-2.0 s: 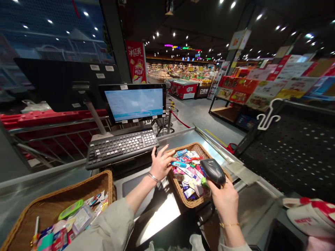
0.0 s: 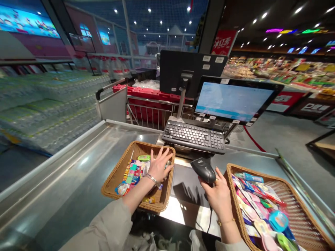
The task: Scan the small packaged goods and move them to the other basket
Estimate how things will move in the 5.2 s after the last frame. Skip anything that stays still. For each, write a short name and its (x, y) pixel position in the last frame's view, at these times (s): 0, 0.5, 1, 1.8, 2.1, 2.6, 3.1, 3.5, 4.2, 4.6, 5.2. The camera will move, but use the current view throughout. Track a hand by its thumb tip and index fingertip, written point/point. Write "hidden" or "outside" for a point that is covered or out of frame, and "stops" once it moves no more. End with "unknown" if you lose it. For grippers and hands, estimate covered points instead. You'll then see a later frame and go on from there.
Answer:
black handheld barcode scanner: (204, 169) (191, 171) (187, 173) (188, 172) (188, 171) (189, 171) (188, 172) (190, 173) (197, 175) (200, 177) (206, 179)
clear rectangular plastic box with label: (149, 168) (149, 168) (149, 168) (149, 168) (149, 168) (153, 168) (155, 164) (158, 161) (168, 156) (175, 155) (183, 154)
left hand: (172, 165)/(173, 155) (161, 167)/(162, 158) (152, 173)/(154, 166) (144, 170)/(151, 162) (148, 167)/(153, 165) (147, 172)/(154, 161) (152, 169)/(155, 158) (154, 167)/(157, 154) (164, 162)/(168, 148) (170, 161)/(173, 147) (178, 160)/(180, 146)
right hand: (201, 179)/(203, 176) (190, 181)/(192, 177) (186, 181)/(188, 177) (187, 179)/(189, 176) (187, 179)/(189, 175) (188, 179)/(190, 176) (188, 181)/(189, 177) (190, 183)/(190, 178) (197, 186)/(197, 180) (200, 186)/(201, 181) (206, 189)/(206, 188)

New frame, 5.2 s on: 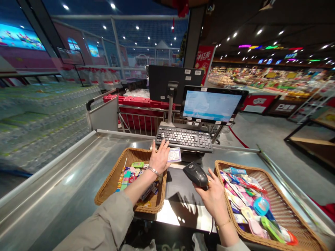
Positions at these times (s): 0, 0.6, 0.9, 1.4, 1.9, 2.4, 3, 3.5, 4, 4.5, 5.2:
black handheld barcode scanner: (196, 175) (197, 175) (198, 175) (207, 175) (218, 177) (233, 182) (262, 196) (292, 216) (298, 221) (242, 186) (193, 173)
clear rectangular plastic box with label: (174, 155) (176, 154) (177, 154) (182, 154) (190, 155) (202, 158) (216, 166) (229, 174) (251, 204) stops
left hand: (170, 161)/(171, 148) (172, 161)/(173, 147) (174, 161)/(174, 147) (179, 161)/(180, 147) (187, 162)/(189, 148) (199, 164)/(202, 150) (212, 169)/(220, 157) (225, 174)/(237, 165) (236, 179)/(239, 164) (200, 173)/(203, 162) (153, 173)/(154, 163)
right hand: (196, 184)/(196, 183) (198, 184)/(197, 181) (199, 184)/(199, 182) (206, 185)/(207, 178) (216, 186)/(217, 178) (229, 190)/(231, 184) (256, 203)/(259, 199) (284, 220)/(287, 219) (288, 224)/(290, 226) (237, 192)/(241, 189) (192, 181)/(193, 178)

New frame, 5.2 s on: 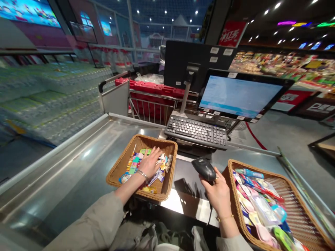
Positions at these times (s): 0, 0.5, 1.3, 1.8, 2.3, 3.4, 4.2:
black handheld barcode scanner: (204, 169) (192, 167) (193, 170) (192, 168) (205, 171) (214, 174) (257, 188)
small packet with round yellow end: (163, 166) (163, 166) (163, 166) (168, 157) (188, 156) (201, 156) (227, 163)
right hand: (202, 177)/(203, 174) (191, 175)/(192, 173) (191, 176)/(193, 176) (192, 176)/(192, 172) (210, 182)/(207, 175) (220, 186)/(217, 176) (251, 196)/(254, 190)

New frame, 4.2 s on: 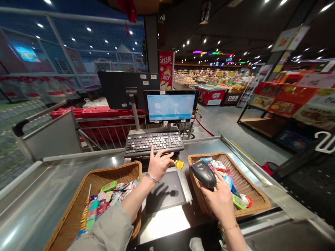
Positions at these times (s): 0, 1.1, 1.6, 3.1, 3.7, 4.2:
black handheld barcode scanner: (203, 174) (250, 185) (214, 170) (153, 180) stops
small packet with round yellow end: (178, 165) (223, 171) hidden hidden hidden hidden
long yellow and white pack with blue label: hidden hidden hidden (130, 192) (128, 190) (123, 193)
left hand: (174, 162)/(174, 163) (214, 169)/(216, 156) (182, 168)/(183, 157) (125, 186)/(128, 187) (126, 187)/(128, 179) (118, 199)/(117, 190)
right hand: (201, 183)/(203, 177) (243, 189)/(248, 191) (211, 178)/(214, 173) (154, 188)/(154, 183) stops

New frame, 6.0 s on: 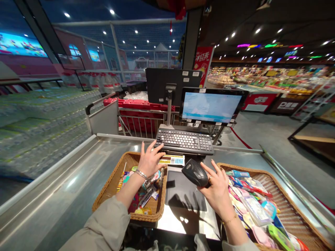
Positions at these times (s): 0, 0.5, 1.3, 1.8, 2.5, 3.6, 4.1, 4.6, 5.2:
black handheld barcode scanner: (195, 173) (196, 176) (200, 176) (218, 178) (274, 193) (329, 223) (258, 184) (214, 173) (191, 174)
long yellow and white pack with blue label: (172, 160) (176, 160) (179, 159) (193, 161) (216, 168) (252, 194) stops
left hand: (165, 164)/(165, 155) (169, 164)/(170, 155) (173, 163)/(174, 154) (187, 163)/(188, 154) (210, 168)/(213, 158) (243, 178)/(244, 162) (208, 171)/(209, 158) (177, 174)/(176, 165) (152, 176)/(152, 168)
right hand: (201, 184)/(198, 179) (202, 186)/(199, 179) (205, 187)/(202, 180) (219, 188)/(219, 179) (266, 201)/(270, 201) (313, 223)/(319, 227) (251, 191)/(256, 189) (211, 182)/(214, 181) (190, 183)/(192, 181)

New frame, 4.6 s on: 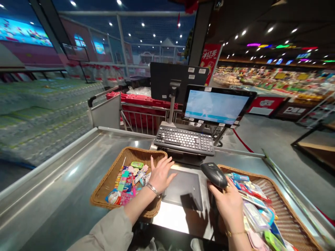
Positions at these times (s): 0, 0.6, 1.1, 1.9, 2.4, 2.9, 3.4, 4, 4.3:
black handheld barcode scanner: (214, 175) (190, 174) (184, 173) (183, 173) (183, 173) (181, 175) (186, 176) (197, 175) (201, 175)
slim teal and white pack: (152, 174) (152, 174) (152, 174) (155, 173) (150, 166) (140, 170) (141, 175) (159, 158) (176, 159)
left hand: (176, 173)/(176, 163) (150, 173)/(151, 165) (151, 176)/(151, 171) (156, 176)/(153, 171) (150, 171)/(149, 165) (141, 177)/(141, 168) (137, 178)/(139, 172) (152, 164)/(152, 155) (168, 163)/(168, 154)
right hand: (210, 184)/(213, 182) (188, 182)/(190, 181) (183, 182)/(185, 181) (182, 181)/(184, 179) (182, 182)/(183, 180) (180, 184)/(181, 182) (185, 185)/(187, 183) (198, 186)/(199, 178) (205, 187)/(204, 183)

